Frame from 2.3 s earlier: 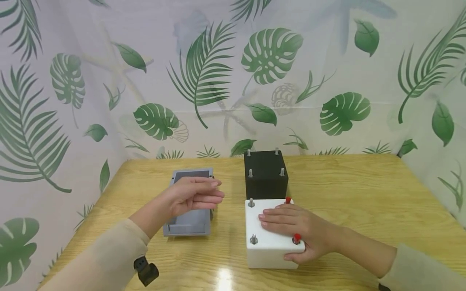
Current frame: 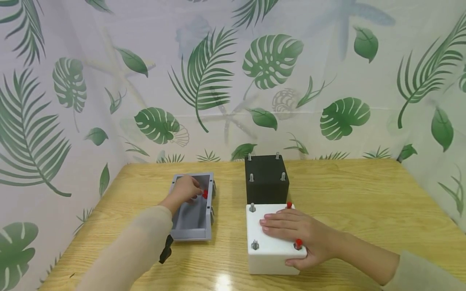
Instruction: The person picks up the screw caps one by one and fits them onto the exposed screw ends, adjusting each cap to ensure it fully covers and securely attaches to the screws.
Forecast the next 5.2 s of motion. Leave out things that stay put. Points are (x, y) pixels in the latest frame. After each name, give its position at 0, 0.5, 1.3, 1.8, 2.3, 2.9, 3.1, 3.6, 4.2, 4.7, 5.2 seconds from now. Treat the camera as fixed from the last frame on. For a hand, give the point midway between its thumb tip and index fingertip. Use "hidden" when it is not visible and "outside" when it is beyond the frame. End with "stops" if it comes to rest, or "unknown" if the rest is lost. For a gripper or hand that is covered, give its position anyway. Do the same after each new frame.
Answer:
left hand: (211, 186) (214, 192) (209, 192) (208, 197) (205, 196) (212, 197) (212, 197) (213, 197) (211, 194) (213, 187) (220, 183)

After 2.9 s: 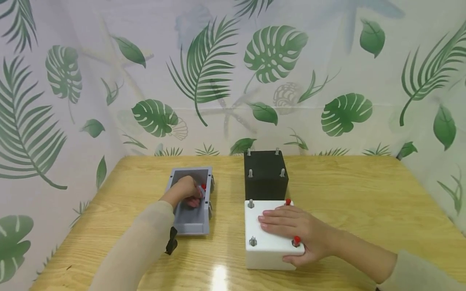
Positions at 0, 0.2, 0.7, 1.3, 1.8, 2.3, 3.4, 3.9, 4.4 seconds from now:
red screw cap: hidden hidden hidden hidden hidden hidden (233, 190) (243, 195) (250, 199)
left hand: (211, 192) (211, 192) (211, 192) (210, 189) (212, 182) (219, 178) (242, 185) (250, 189) (257, 193)

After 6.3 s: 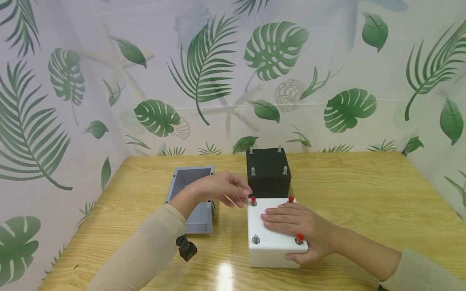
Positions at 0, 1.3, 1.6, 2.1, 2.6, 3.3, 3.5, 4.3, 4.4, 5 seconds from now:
left hand: (256, 190) (221, 174) (215, 176) (213, 179) (214, 183) (210, 189) (208, 189) (208, 184) (208, 185) (209, 188)

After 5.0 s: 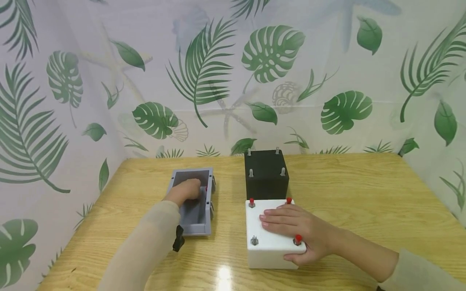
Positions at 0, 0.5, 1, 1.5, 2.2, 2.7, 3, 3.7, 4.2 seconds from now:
red screw cap: hidden hidden (199, 196) (198, 197) (198, 204) (209, 199) (217, 201) (241, 226) (250, 233)
left hand: (207, 190) (210, 194) (210, 194) (210, 194) (209, 197) (219, 193) (226, 195) (248, 215) (257, 223)

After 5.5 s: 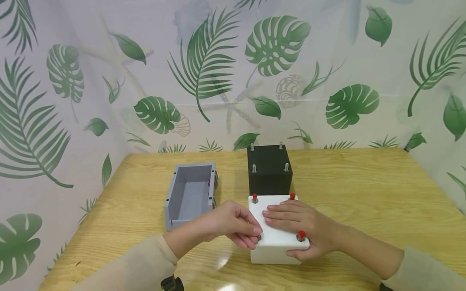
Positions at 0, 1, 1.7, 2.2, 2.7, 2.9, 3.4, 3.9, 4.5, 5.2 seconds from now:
white box with four screws: (278, 230) (278, 230) (278, 230) (278, 230) (278, 230) (278, 229) (278, 229) (294, 230) (313, 229) (340, 221)
red screw cap: (255, 196) (255, 196) (255, 196) (255, 196) (255, 196) (255, 197) (255, 197) (270, 197) (289, 195) (317, 187)
red screw cap: hidden (258, 234) (258, 234) (258, 234) (258, 234) (257, 234) (257, 234) (275, 235) (297, 233) (327, 222)
left hand: (265, 226) (255, 217) (250, 211) (254, 210) (255, 209) (256, 211) (258, 212) (271, 212) (289, 211) (315, 201)
right hand: (279, 229) (296, 231) (311, 213) (309, 211) (303, 211) (301, 212) (301, 212) (317, 213) (333, 213) (361, 206)

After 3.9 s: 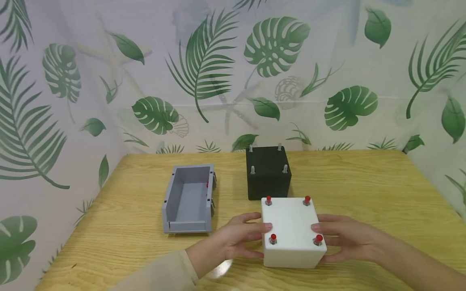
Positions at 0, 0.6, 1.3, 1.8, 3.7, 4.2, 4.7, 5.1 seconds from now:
white box with four screws: (293, 232) (312, 231) (339, 223) (353, 212) (357, 175) stops
red screw cap: (269, 199) (288, 197) (316, 188) (331, 177) (337, 146) stops
red screw cap: (273, 237) (295, 235) (326, 223) (342, 210) (348, 170) stops
left hand: (270, 214) (288, 212) (314, 202) (327, 193) (337, 165) (335, 166) (332, 180) (330, 189)
right hand: (315, 215) (332, 215) (359, 208) (372, 199) (372, 164) unknown

